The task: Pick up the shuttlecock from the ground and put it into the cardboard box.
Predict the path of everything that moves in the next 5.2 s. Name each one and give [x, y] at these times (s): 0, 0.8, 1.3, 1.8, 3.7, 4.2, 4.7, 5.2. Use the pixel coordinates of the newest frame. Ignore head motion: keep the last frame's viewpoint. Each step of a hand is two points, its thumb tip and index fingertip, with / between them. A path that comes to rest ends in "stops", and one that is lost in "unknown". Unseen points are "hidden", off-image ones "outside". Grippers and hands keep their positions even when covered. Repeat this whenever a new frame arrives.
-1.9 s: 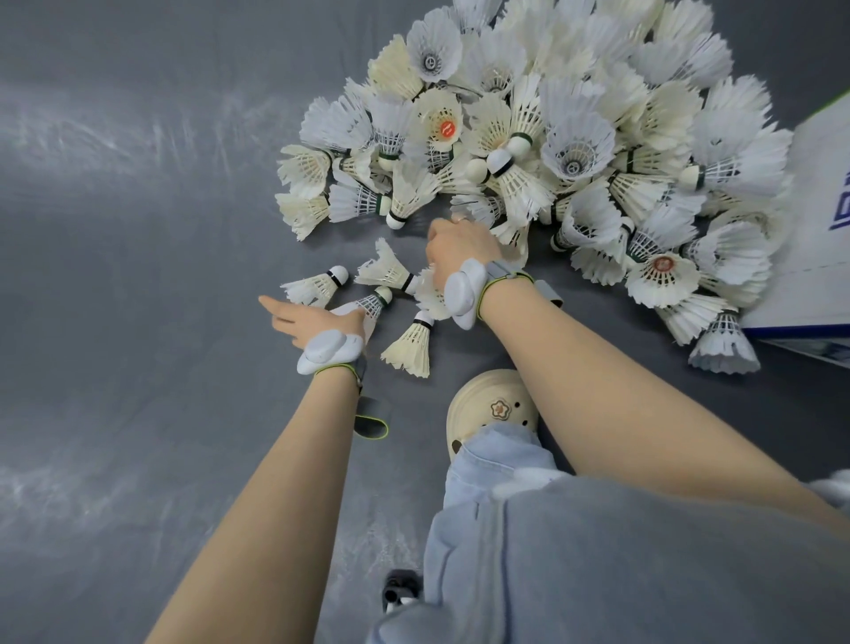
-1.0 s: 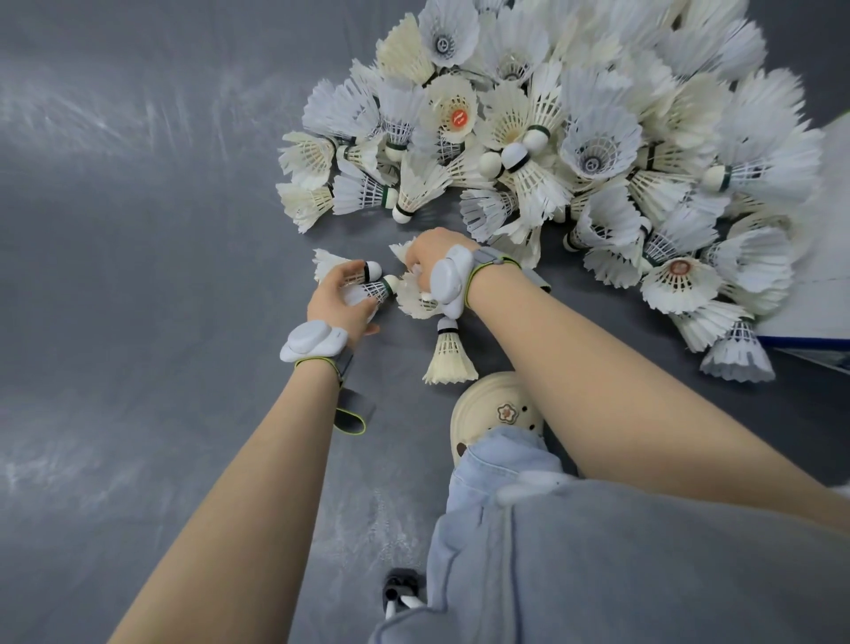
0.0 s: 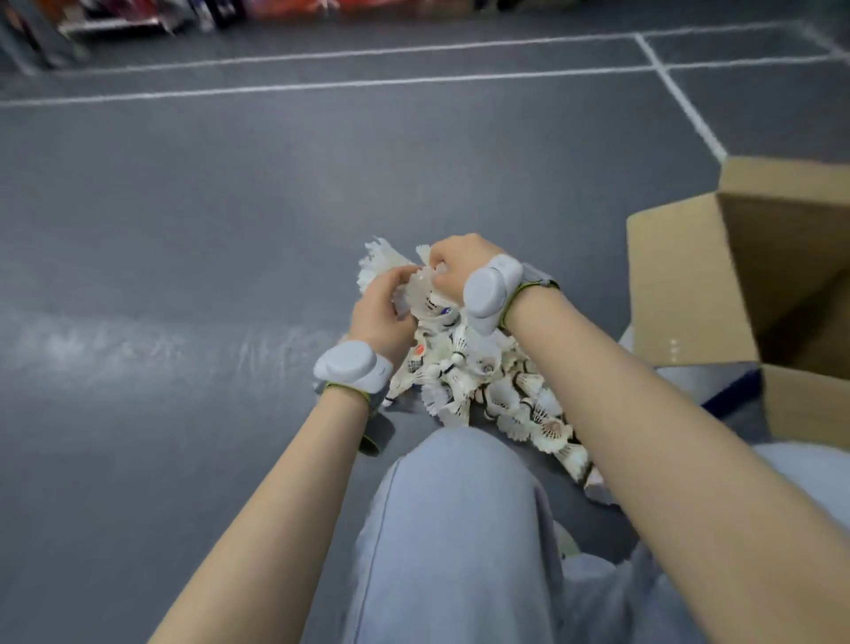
white shuttlecocks with dark bands: [384, 266] [837, 159] hidden hidden hidden hidden hidden hidden
white feather shuttlecocks: [430, 292] outside hidden hidden hidden hidden hidden hidden
cream feather shuttlecock: [401, 381] [401, 381] [401, 381] [401, 381] [460, 427] [443, 422] [474, 313] [812, 221]
white feather shuttlecocks: hidden hidden hidden hidden [498, 411] [485, 411] [521, 303] [839, 205]
left hand: [411, 306]/[421, 264] [814, 223]/outside [713, 233]/[739, 225] [436, 297]/[445, 282] [451, 410]/[454, 414] [431, 408]/[435, 409] [453, 305]/[452, 322] [734, 209]/[743, 210]
right hand: [445, 260]/[434, 265] outside [846, 224]/outside [515, 318]/[520, 320] [499, 396]/[505, 391] [484, 400]/[484, 401] [524, 292]/[534, 304] [849, 217]/outside

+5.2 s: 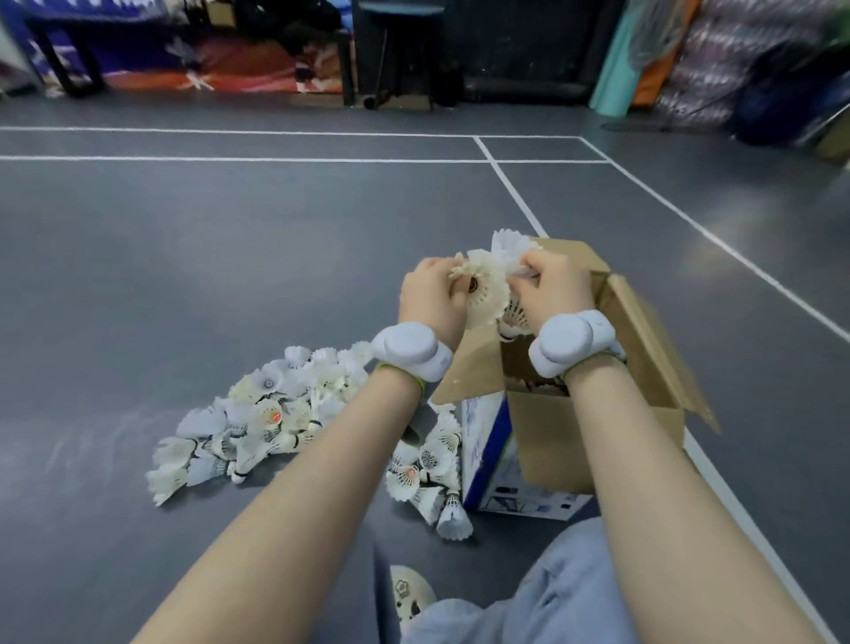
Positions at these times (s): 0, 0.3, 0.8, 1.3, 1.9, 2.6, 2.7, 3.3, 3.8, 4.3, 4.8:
cream feather shuttlecock: [479, 285] [549, 299] hidden hidden hidden hidden hidden hidden hidden hidden hidden
white feather shuttlecocks: [514, 272] [584, 288] hidden hidden hidden hidden hidden hidden hidden hidden hidden
white feather shuttlecock: hidden [298, 470] [298, 470] [298, 470] [298, 470] [298, 476] [302, 483] [352, 477] [360, 489] [365, 474] [342, 360]
white feather shuttlecock: hidden hidden hidden hidden hidden [424, 505] [422, 504] [421, 506] [389, 511] [378, 504] [362, 405]
left hand: [455, 276]/[467, 276] [519, 297]/[536, 273] [495, 316]/[498, 274] [385, 334]/[386, 300] [319, 483]/[315, 470] [308, 499]/[289, 482] [311, 506]/[292, 487] [339, 492]/[340, 477] [344, 492]/[350, 485] [342, 488]/[355, 476] [324, 369]/[329, 370]
right hand: [526, 279]/[534, 290] [592, 297]/[580, 296] [557, 325]/[555, 317] [443, 288]/[435, 288] [407, 486]/[423, 479] [429, 506]/[433, 490] [428, 505]/[431, 490] [428, 495]/[424, 494] [401, 497]/[398, 497] [389, 482]/[380, 486] [354, 380]/[352, 380]

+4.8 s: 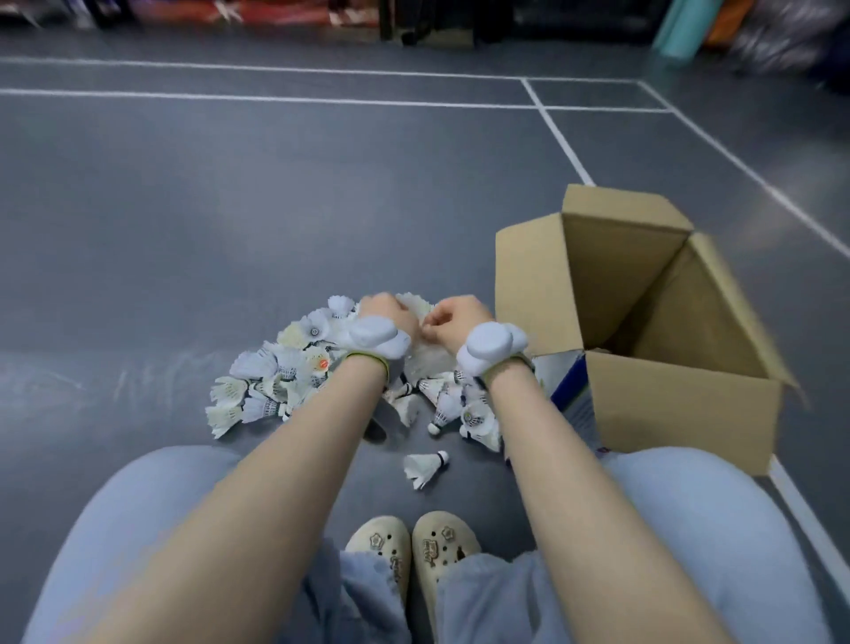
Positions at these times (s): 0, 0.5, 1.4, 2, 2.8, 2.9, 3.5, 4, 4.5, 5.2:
white feather shuttlecock: [412, 309] [598, 218] hidden hidden hidden hidden hidden hidden hidden hidden
white feather shuttlecock: [430, 356] [611, 269] hidden hidden hidden hidden hidden hidden hidden hidden
bluish white shuttlecocks: [378, 382] [378, 382] [378, 382] [378, 382] [382, 382] [379, 384] [369, 387] [367, 271] [561, 230] hidden
shuttlecock with red sticker: hidden hidden hidden hidden [437, 432] [439, 437] [445, 407] [428, 270] [627, 238] hidden
left hand: [395, 316]/[397, 319] [579, 246]/[589, 211] [494, 290]/[508, 276] [340, 397]/[350, 389] [366, 388]/[378, 371] [363, 387]/[371, 380] [357, 384]/[358, 390] [354, 277]/[357, 277] [545, 226]/[553, 232] [587, 258]/[588, 206]
right hand: [425, 330]/[422, 330] [632, 238]/[625, 239] [534, 252]/[519, 258] [406, 428]/[412, 424] [451, 435]/[467, 407] [455, 439]/[481, 415] [469, 410]/[459, 413] [446, 258]/[438, 259] [663, 215]/[649, 223] [667, 288]/[688, 246]

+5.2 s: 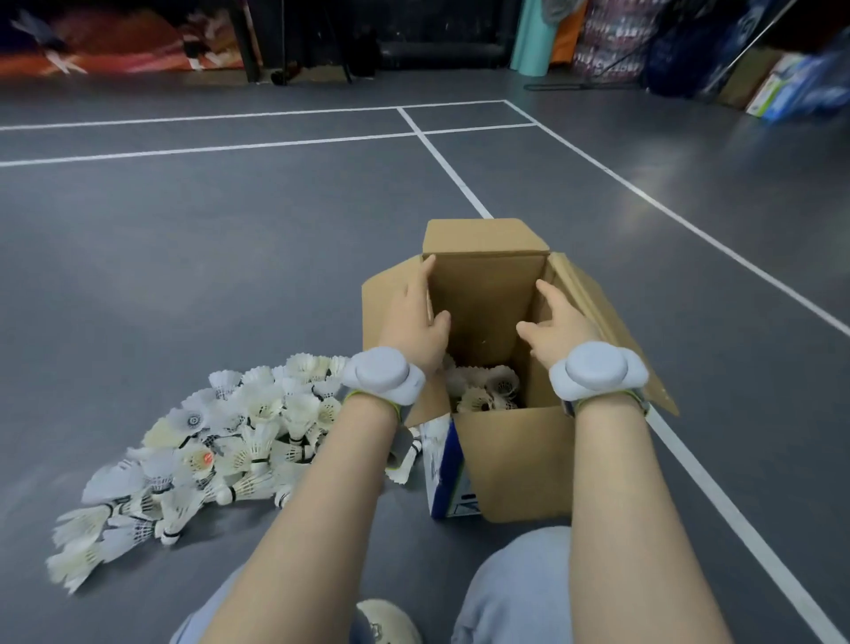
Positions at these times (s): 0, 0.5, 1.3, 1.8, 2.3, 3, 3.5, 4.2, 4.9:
cream feather shuttlecocks: hidden hidden [239, 487] [271, 465] [266, 506] [300, 527] [300, 512] [312, 487] [241, 423]
worn white shuttlecocks: [331, 554] [331, 554] [331, 554] [298, 506] [289, 510] [319, 511] [319, 515] [321, 514] [237, 474]
left hand: [441, 307]/[431, 252] [280, 340]/[279, 306] [217, 530]/[228, 512] [254, 502]/[274, 458] [266, 489]/[260, 493] [308, 488]/[261, 468] [302, 512]/[294, 491] [302, 500]/[316, 469] [230, 463]/[243, 419]
right hand: [525, 323]/[538, 275] [363, 335]/[359, 319] [293, 567]/[307, 527] [327, 504]/[328, 478] [316, 515]/[303, 493] [343, 507]/[330, 499] [343, 516]/[328, 501] [345, 523]/[331, 499] [271, 444]/[263, 436]

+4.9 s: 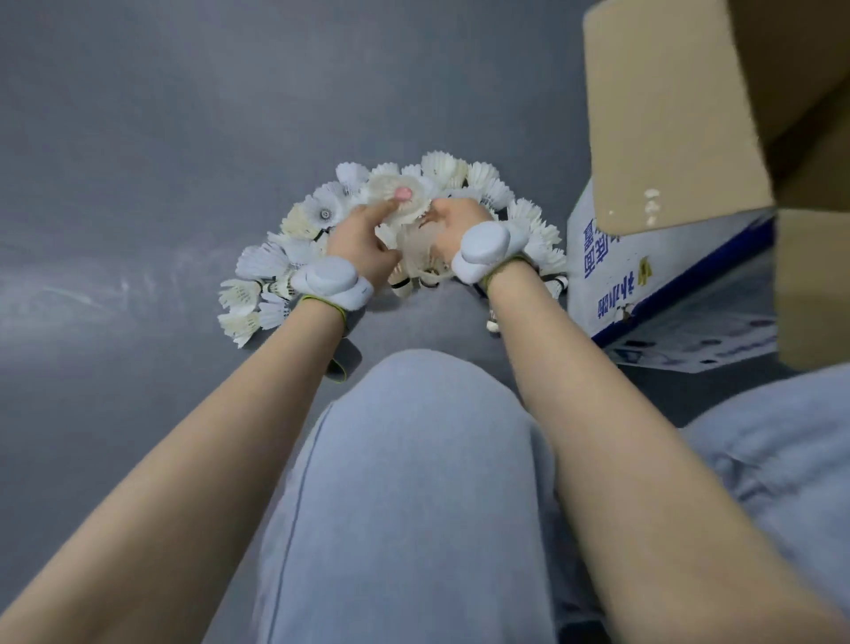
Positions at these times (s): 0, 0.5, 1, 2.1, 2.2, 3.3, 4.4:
cream feather shuttlecocks: [400, 206] outside outside hidden hidden hidden hidden
worn white shuttlecocks: [426, 250] outside outside hidden hidden hidden hidden
bunch of white shuttlecocks: hidden hidden hidden hidden [383, 142] [384, 193] [373, 185]
bunch of white shuttlecocks: hidden hidden hidden hidden [449, 176] [436, 224] [459, 159]
left hand: [388, 250]/[400, 203] outside outside [419, 141]/[433, 78] [367, 181]/[380, 132] [387, 237]/[386, 220] [361, 203]/[364, 180]
right hand: [434, 236]/[422, 228] outside outside [503, 67]/[497, 44] [467, 102]/[463, 90] [439, 214]/[443, 220] [448, 163]/[449, 178]

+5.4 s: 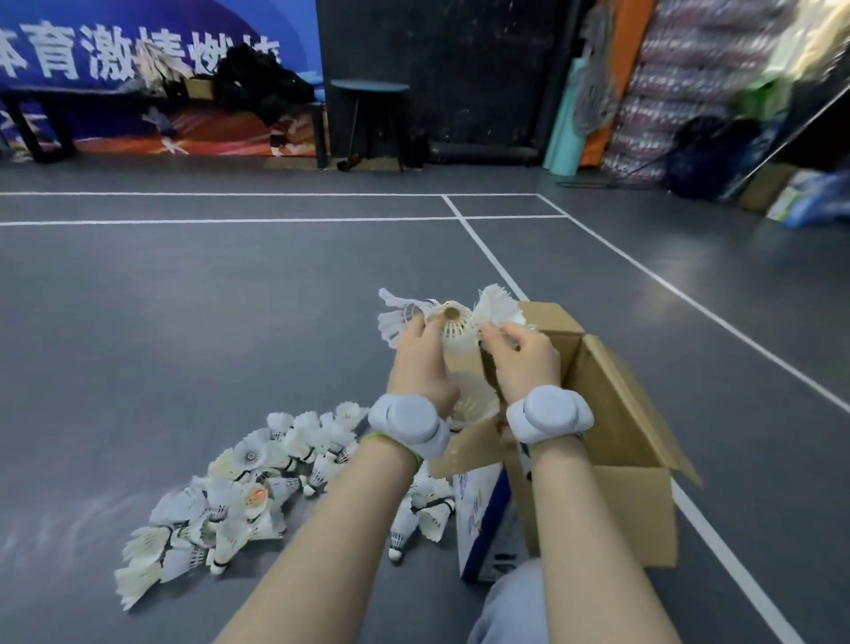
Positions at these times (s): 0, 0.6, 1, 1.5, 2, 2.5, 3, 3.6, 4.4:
bunch of white shuttlecocks: [422, 323] [532, 361] hidden hidden hidden hidden hidden hidden hidden
bunch of white shuttlecocks: [497, 313] [559, 387] hidden hidden hidden hidden hidden hidden hidden
white feather shuttlecocks: [330, 514] [330, 514] [330, 514] [330, 514] [330, 514] [339, 511] [342, 489] [344, 496] [297, 515]
white feather shuttlecocks: [401, 534] [401, 534] [401, 534] [401, 534] [399, 522] [397, 512] [380, 522] [380, 517] [366, 533]
left hand: [435, 368]/[447, 314] [521, 375]/[538, 331] [472, 379]/[489, 336] [292, 458]/[306, 409] [299, 509]/[293, 481] [338, 503]/[329, 475] [346, 503]/[359, 480] [346, 516]/[350, 491] [319, 544]/[307, 510]
right hand: [485, 323]/[488, 353] [582, 347]/[604, 322] [537, 352]/[555, 337] [367, 410]/[375, 394] [384, 504]/[396, 498] [392, 518]/[409, 497] [380, 520]/[386, 492] [381, 520]/[385, 502] [371, 543]/[371, 525]

